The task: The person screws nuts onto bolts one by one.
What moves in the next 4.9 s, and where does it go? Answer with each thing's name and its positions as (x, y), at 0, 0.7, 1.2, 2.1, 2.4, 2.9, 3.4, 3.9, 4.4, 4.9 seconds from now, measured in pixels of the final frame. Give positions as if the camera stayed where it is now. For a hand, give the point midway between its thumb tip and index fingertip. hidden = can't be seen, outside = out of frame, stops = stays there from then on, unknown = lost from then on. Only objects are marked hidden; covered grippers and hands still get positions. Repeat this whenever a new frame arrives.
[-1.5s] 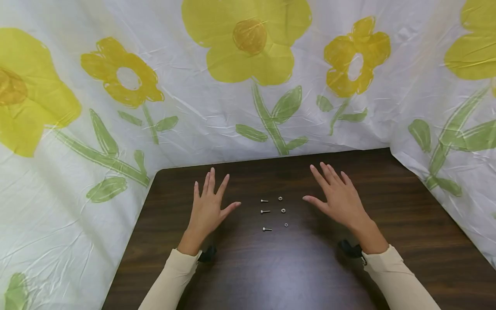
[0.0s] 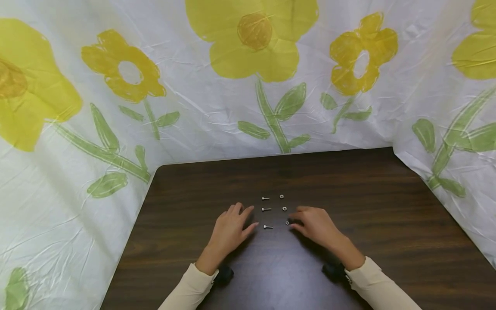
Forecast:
silver bolt: (268, 227) (268, 227) (268, 227) (268, 226) (267, 226) (267, 226) (270, 210) (276, 198) (279, 195) (278, 191)
small silver nut: (288, 223) (288, 223) (287, 224) (287, 223) (286, 222) (287, 211) (287, 203) (285, 195) (283, 192) (284, 191)
left hand: (253, 216) (256, 223) (260, 224) (263, 226) (262, 226) (261, 226) (264, 212) (269, 201) (273, 197) (272, 193)
right hand: (286, 223) (284, 225) (283, 226) (286, 225) (286, 224) (285, 213) (285, 205) (285, 199) (283, 195) (283, 192)

